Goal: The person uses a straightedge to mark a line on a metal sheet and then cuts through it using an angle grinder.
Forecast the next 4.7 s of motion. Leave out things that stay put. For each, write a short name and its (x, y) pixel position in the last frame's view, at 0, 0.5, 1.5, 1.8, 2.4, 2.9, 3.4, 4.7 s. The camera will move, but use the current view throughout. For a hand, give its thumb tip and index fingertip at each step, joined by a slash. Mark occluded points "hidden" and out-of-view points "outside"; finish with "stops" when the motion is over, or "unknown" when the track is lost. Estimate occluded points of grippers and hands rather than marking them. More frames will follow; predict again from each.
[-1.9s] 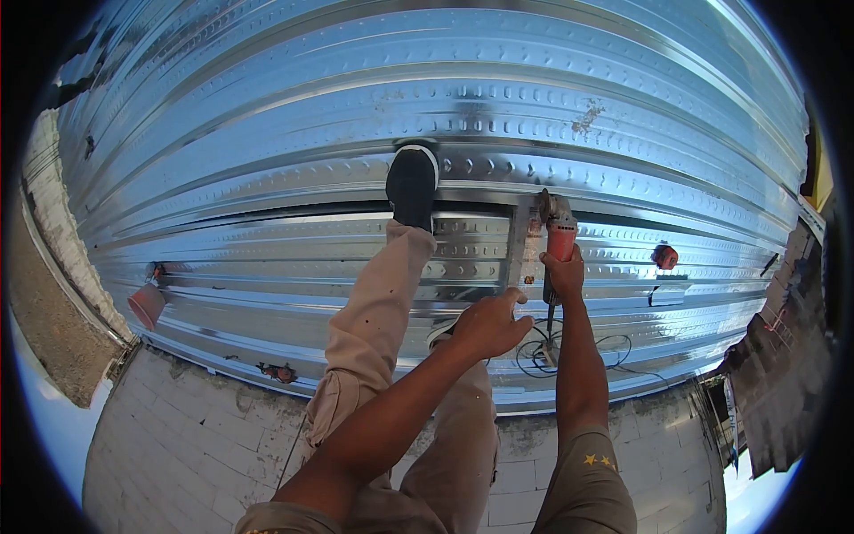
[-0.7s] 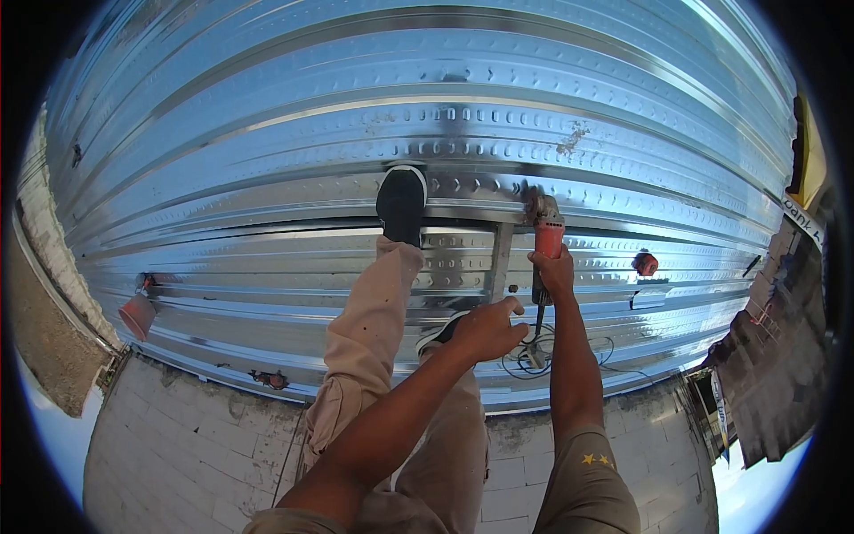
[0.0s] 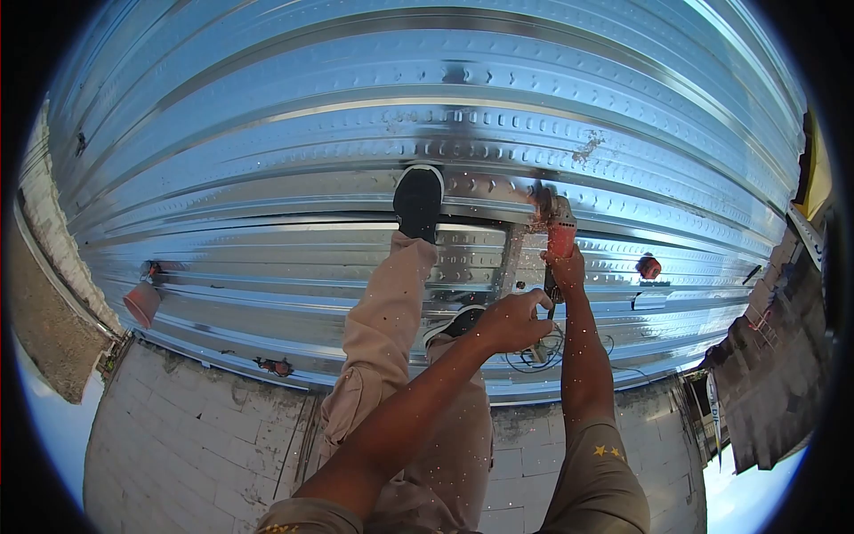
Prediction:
left hand: (548, 328)/(544, 307) (555, 325)/(549, 297) (556, 332)/(553, 303) (556, 336)/(555, 305) (558, 333)/(558, 302) (556, 339)/(554, 308) (558, 354)/(558, 325) (556, 358)/(555, 329)
right hand: (542, 255)/(558, 247) (542, 257)/(557, 251) (544, 248)/(559, 244) (545, 246)/(558, 240) (547, 242)/(561, 236) stops

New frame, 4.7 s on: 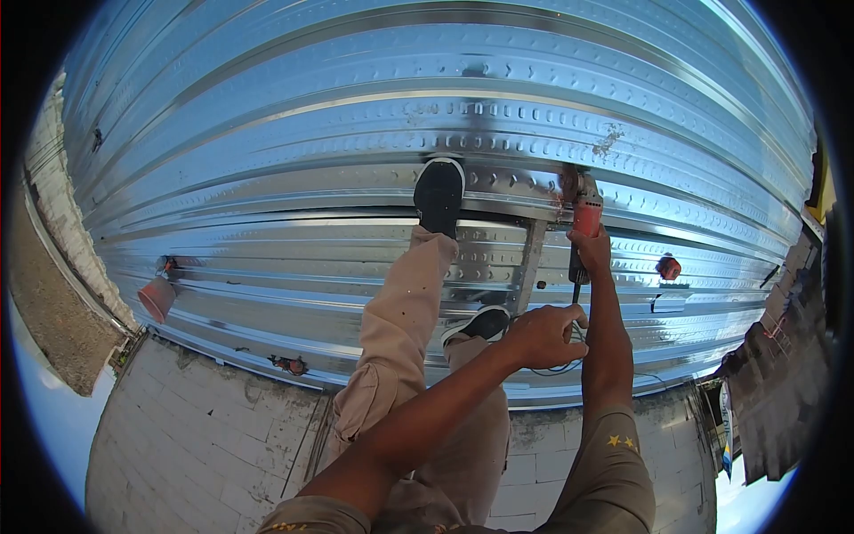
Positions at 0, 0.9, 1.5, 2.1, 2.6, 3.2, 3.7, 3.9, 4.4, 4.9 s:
red angle grinder: (586, 215) (589, 219) (592, 213) (597, 203) (596, 201) (599, 191) (600, 188) (601, 185) (603, 176) (604, 173)
left hand: (579, 354)/(578, 325) (579, 350)/(577, 326) (580, 348)/(576, 325) (581, 346)/(577, 322) (583, 337)/(581, 316) (586, 333)/(583, 313) (588, 330)/(585, 310) (590, 330)/(585, 309) (591, 326)/(586, 305) (590, 322)/(585, 302)
right hand: (569, 235)/(582, 227) (571, 236)/(584, 228) (575, 229)/(588, 221) (580, 220)/(593, 212) (580, 216)/(593, 210) (582, 207)/(596, 202) (584, 204)/(597, 198) (584, 201)/(598, 196) (584, 193)/(598, 190) (585, 189)/(599, 185)

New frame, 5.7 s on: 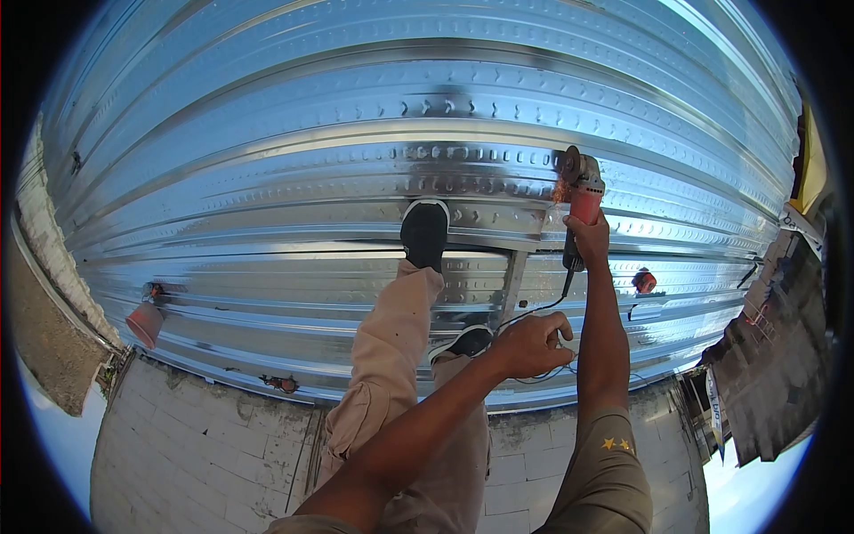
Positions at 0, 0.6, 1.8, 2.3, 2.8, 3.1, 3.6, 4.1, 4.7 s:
red angle grinder: (584, 202) (581, 220) (588, 217) (577, 236) (592, 239) (587, 232) (585, 215) stops
left hand: (566, 358)/(563, 339) (559, 360)/(556, 342) (542, 322)/(539, 314) (545, 318)/(545, 309) (585, 365)/(580, 345) (588, 356)/(576, 337) (591, 326)/(579, 312) (604, 337)/(592, 317) (607, 335)/(596, 314)
right hand: (566, 219)/(579, 213) (563, 237)/(577, 230) (571, 236)/(584, 232) (565, 259)/(577, 251) (578, 256)/(587, 251) (573, 248)/(583, 244) (572, 238)/(583, 234) stops

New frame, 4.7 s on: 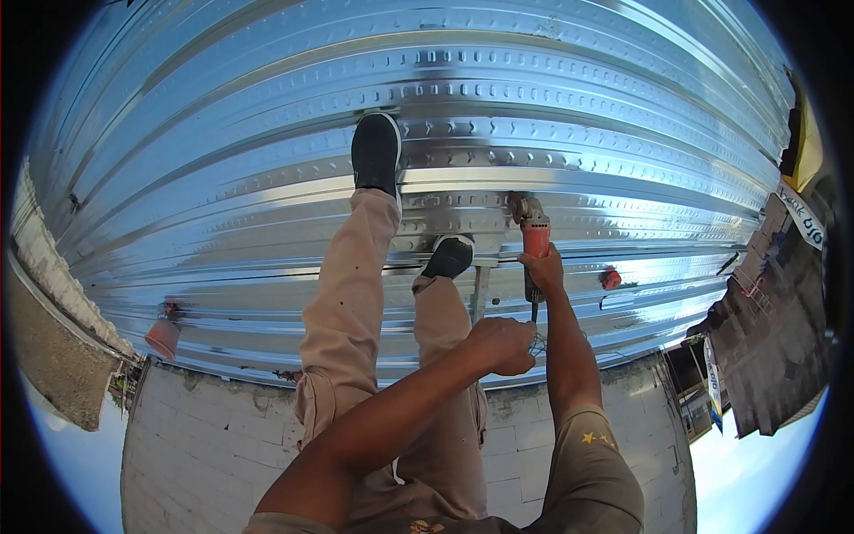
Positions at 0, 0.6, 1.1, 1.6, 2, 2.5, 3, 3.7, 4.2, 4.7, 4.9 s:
red angle grinder: (535, 236) (537, 231) (532, 228) (539, 232) (539, 225) (538, 225) (538, 223) (538, 217) (538, 211) stops
left hand: (524, 360)/(521, 340) (528, 357)/(526, 338) (531, 356)/(526, 336) (529, 357)/(527, 338) (531, 356)/(528, 337) (539, 358)/(535, 333) (542, 358)/(539, 335) (549, 355)/(543, 330) (553, 351)/(550, 327) (564, 346)/(561, 323) (566, 344)/(563, 321)
right hand: (521, 256)/(536, 249) (524, 251)/(539, 244) (516, 250)/(531, 243) (526, 254)/(540, 246) (525, 247)/(542, 239) (523, 247)/(539, 239) (522, 245)/(539, 239) (525, 238)/(540, 232) stops

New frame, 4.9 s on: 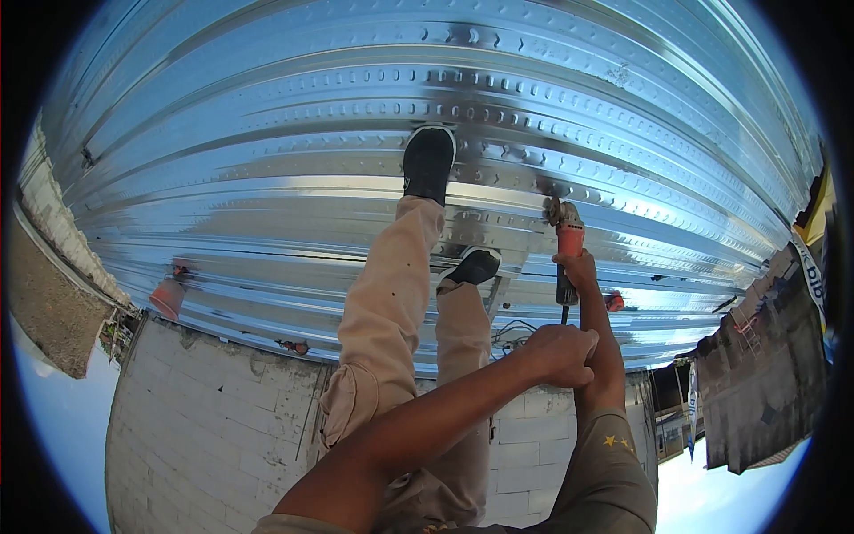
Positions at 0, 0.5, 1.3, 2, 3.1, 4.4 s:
red angle grinder: (568, 238) (570, 233) (571, 230) (575, 220) (573, 220) (574, 213)
right hand: (554, 260)/(566, 257) (555, 254)/(566, 254) (556, 251)/(566, 249) (559, 239)/(570, 237) (556, 237)/(569, 234) (559, 230)/(571, 226)

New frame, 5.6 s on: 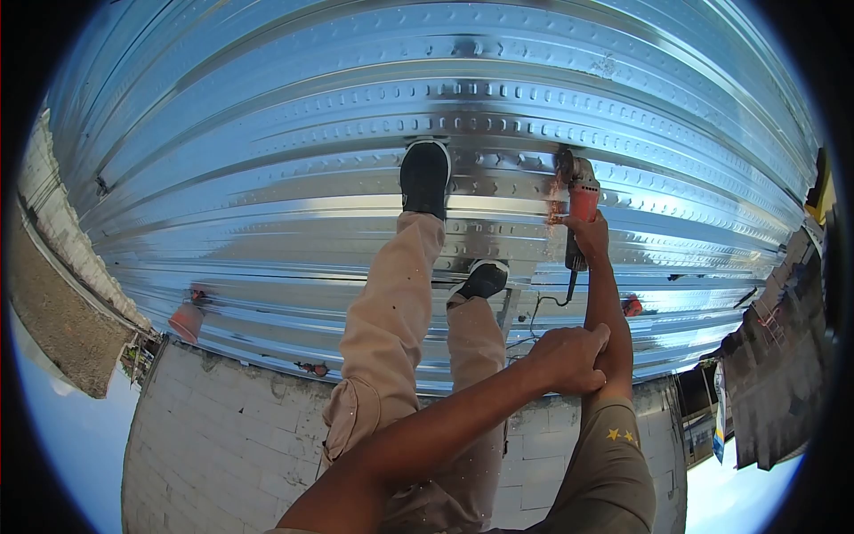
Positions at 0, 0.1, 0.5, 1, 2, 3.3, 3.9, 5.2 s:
red angle grinder: (583, 200) (583, 200) (583, 200) (583, 199) (583, 199) (584, 195) (595, 180) (593, 186)
right hand: (565, 220)/(579, 215) (564, 219)/(579, 214) (566, 219)/(580, 215) (565, 218)/(579, 213) (565, 218)/(580, 213) (567, 215)/(581, 208) (577, 199)/(590, 194) (576, 204)/(591, 198)

